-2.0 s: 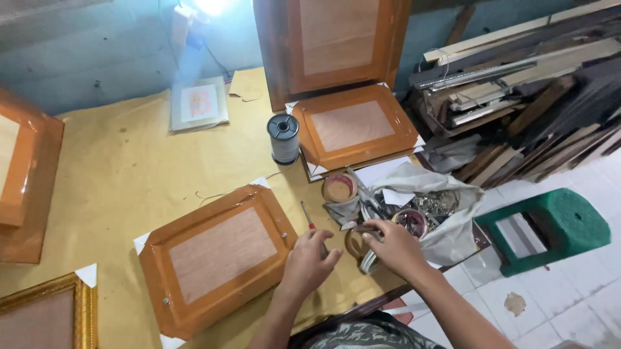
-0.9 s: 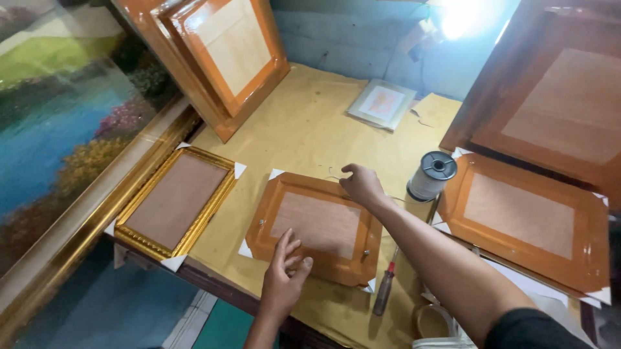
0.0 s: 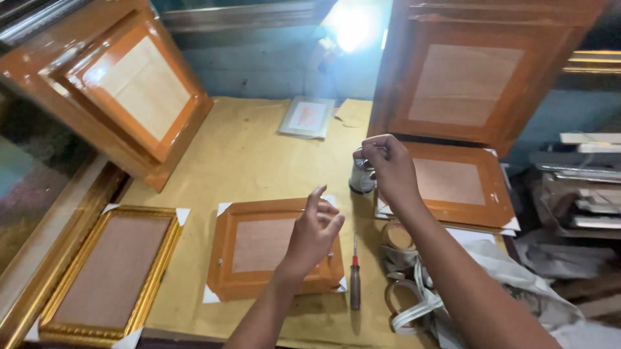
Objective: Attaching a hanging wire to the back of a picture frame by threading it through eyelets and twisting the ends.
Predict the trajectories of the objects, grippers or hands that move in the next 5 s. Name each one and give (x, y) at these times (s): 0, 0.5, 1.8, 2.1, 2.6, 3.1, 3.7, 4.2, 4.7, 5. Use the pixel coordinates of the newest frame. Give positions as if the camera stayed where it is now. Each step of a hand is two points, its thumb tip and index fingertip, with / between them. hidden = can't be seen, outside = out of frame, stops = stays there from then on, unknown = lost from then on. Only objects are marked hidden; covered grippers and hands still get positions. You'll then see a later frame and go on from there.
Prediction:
white hanging cord: (367, 153) (377, 127) (272, 232) (271, 251) (261, 246) (363, 146) (346, 118) (283, 109) (286, 225) (309, 236)
left hand: (340, 217)/(324, 187) (364, 97)/(375, 88) (177, 221)/(184, 218) (187, 246)/(199, 253) (370, 218)/(360, 188) (403, 89)/(394, 99) (369, 57)/(365, 69) (204, 95)/(214, 108) (336, 205)/(335, 190) (384, 224)/(381, 232)
right hand: (363, 148)/(362, 147) (415, 148)/(414, 136) (373, 213)/(372, 213) (373, 226)/(372, 224) (371, 189)/(370, 188) (426, 110)/(426, 106) (369, 72)/(346, 71) (375, 116)/(371, 124) (370, 225)/(370, 223) (396, 237)/(397, 221)

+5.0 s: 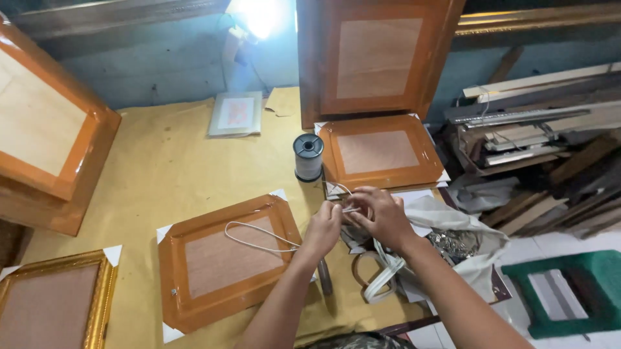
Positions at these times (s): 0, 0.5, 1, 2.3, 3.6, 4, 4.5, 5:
white hanging cord: (267, 238) (265, 235) (251, 233) (241, 232) (243, 232) (252, 235) (267, 244) (270, 250)
black-handled scissors: (389, 230) (390, 225) (391, 214) (302, 218) (315, 224) (380, 212) (408, 232) (406, 230)
left hand: (337, 205)/(336, 214) (329, 209)/(334, 213) (301, 204)/(306, 201) (280, 208)/(283, 207) (284, 208)/(287, 207) (315, 217)/(313, 210) (342, 226)/(341, 216) (333, 224)/(328, 221)
right hand: (351, 215)/(349, 200) (389, 243)/(395, 220) (389, 225)/(402, 221) (306, 221)/(296, 226) (307, 234)/(305, 225) (374, 225)/(381, 214) (406, 240)/(404, 236) (341, 222)/(336, 213)

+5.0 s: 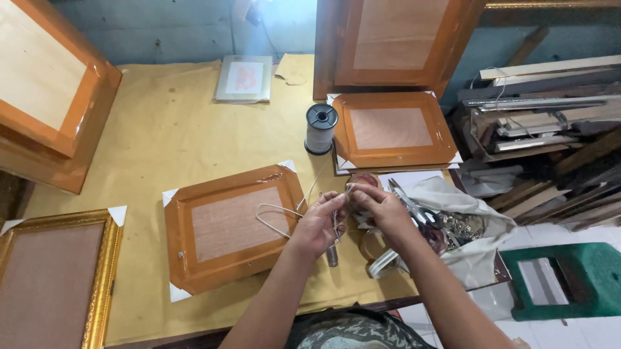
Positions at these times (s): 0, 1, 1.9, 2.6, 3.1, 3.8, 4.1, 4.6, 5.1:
brown taped picture frame: (239, 227) (239, 227) (239, 227) (234, 223) (237, 220) (220, 223) stops
white hanging cord: (281, 219) (264, 233) (286, 223) (264, 237) (254, 242) (250, 243) (263, 241) (254, 249) (253, 250)
left hand: (346, 198)/(341, 195) (214, 260)/(216, 255) (184, 259)/(180, 265) (177, 261)/(175, 259) (184, 256)/(180, 258) (170, 258)/(169, 257) (177, 256)/(175, 257) (169, 256)/(169, 256) (168, 256)/(169, 254)
right hand: (356, 196)/(350, 186) (217, 267)/(217, 259) (236, 256)/(241, 252) (197, 259)/(202, 256) (188, 241)/(196, 243) (175, 246)/(183, 247) (191, 239)/(207, 238) (178, 263)/(184, 259) (176, 261)/(185, 258)

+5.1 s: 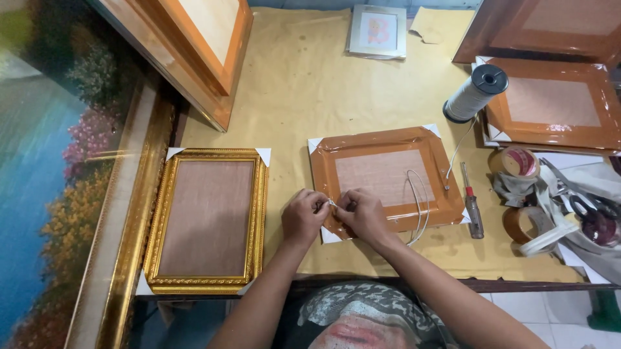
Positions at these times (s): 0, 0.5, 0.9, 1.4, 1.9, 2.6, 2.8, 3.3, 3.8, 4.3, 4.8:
white hanging cord: (417, 211) (418, 209) (416, 209) (416, 209) (416, 209) (414, 209) (414, 207) (414, 207) (339, 200) (354, 181) (378, 175)
left hand: (327, 204)/(327, 203) (326, 206)/(326, 204) (328, 206)/(326, 204) (326, 209)/(325, 206) (326, 207)/(325, 205) (324, 209)/(323, 207) (325, 209)/(324, 207) (327, 200)/(326, 200) (289, 172)/(291, 168) (325, 156)/(325, 155) (368, 180)/(360, 171)
right hand: (333, 210)/(340, 208) (332, 210)/(342, 209) (331, 212)/(339, 209) (330, 212)/(337, 210) (330, 210)/(335, 207) (331, 211)/(333, 205) (333, 206)/(341, 201) (334, 208)/(338, 199) (341, 210)/(341, 199) (382, 171)/(382, 164) (396, 190)/(392, 159)

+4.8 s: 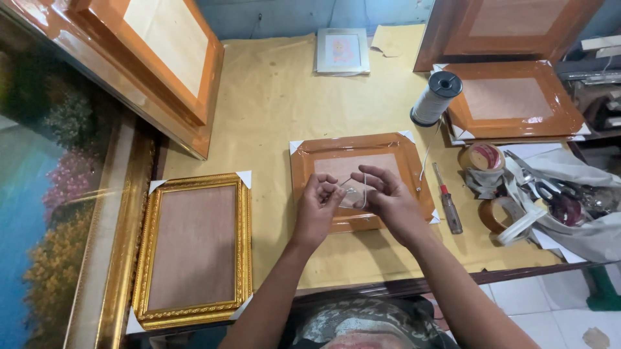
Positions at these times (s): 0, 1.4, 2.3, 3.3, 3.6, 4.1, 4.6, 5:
white hanging cord: (351, 184) (340, 190) (379, 195) (392, 187) (387, 200) (359, 211) stops
left hand: (343, 190)/(335, 182) (309, 214)/(307, 191) (310, 214)/(306, 191) (312, 215)/(313, 203) (307, 223)/(305, 207) (311, 225)/(305, 204) stops
right hand: (368, 196)/(362, 168) (374, 179)/(377, 157) (461, 163)/(489, 141) (486, 151)/(514, 136) (462, 148)/(481, 140) (386, 186)/(383, 177) (381, 195)/(379, 185) (377, 195)/(377, 184)

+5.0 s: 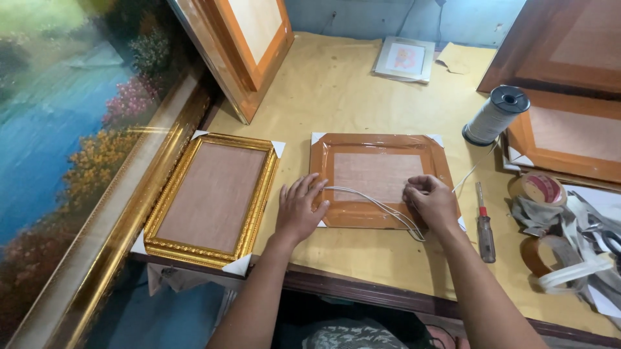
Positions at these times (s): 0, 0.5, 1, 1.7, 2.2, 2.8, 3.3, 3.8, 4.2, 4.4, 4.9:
brown taped picture frame: (379, 179) (379, 179) (379, 179) (381, 177) (380, 175) (388, 164) (388, 164) (388, 164) (378, 169) (373, 170) (372, 170)
white hanging cord: (378, 204) (378, 204) (378, 204) (400, 209) (355, 191) (419, 168) (363, 183) (330, 198) (325, 200) (331, 204) (345, 205)
left hand: (328, 202)/(329, 182) (328, 202)/(323, 174) (328, 199)/(330, 184) (323, 196)/(321, 174) (323, 195)/(321, 176) (403, 158)/(399, 168) (327, 165)/(325, 165) (400, 191)/(402, 188) (399, 194)/(404, 192) (406, 195)/(409, 195) (420, 195)/(422, 192)
right hand: (405, 192)/(407, 182) (406, 192)/(410, 180) (407, 191)/(413, 179) (331, 193)/(336, 196) (369, 192)/(372, 201) (455, 169)/(442, 181) (403, 196)/(401, 196) (420, 203)/(419, 199) (408, 231)/(407, 212) (420, 210)/(420, 203) (436, 197)/(436, 193)

